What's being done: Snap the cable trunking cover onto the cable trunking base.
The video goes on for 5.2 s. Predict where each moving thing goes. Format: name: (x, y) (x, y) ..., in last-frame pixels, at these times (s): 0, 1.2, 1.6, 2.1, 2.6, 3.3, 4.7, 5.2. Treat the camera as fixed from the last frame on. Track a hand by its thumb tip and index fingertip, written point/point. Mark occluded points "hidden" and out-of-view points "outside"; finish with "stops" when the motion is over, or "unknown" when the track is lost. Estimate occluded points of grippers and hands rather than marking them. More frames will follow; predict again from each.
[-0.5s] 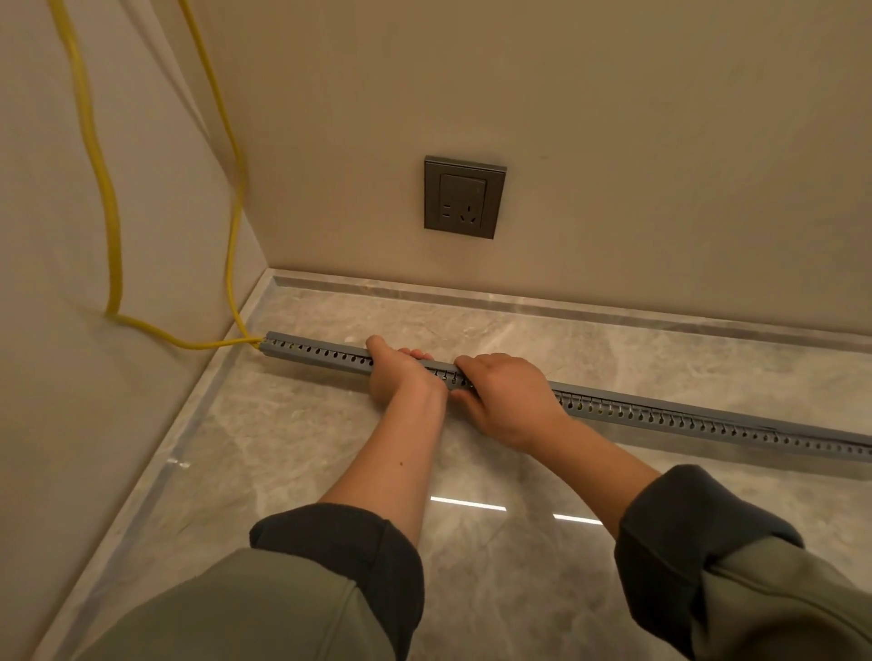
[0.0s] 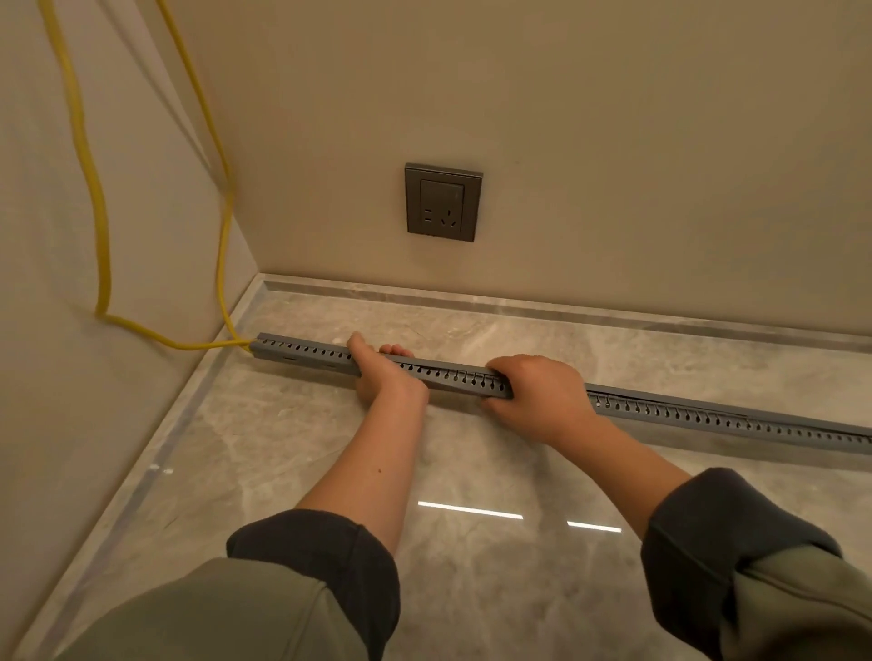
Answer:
gray slotted cable trunking with cover: (559, 395) (557, 407) (556, 399) (571, 393) (572, 396) (611, 400) (582, 310) (561, 295)
left hand: (366, 327)/(385, 346) (431, 344)/(443, 375) (435, 333)/(444, 355) (480, 357)/(477, 359) (452, 349)/(455, 357) (533, 398)/(535, 365) (518, 301)/(512, 273) (498, 299)/(490, 275)
right hand: (485, 392)/(492, 388) (489, 407)/(490, 399) (492, 385)/(490, 391) (496, 380)/(488, 359) (556, 407)/(560, 396) (599, 406)/(597, 403) (647, 325)/(640, 307) (620, 316)/(630, 301)

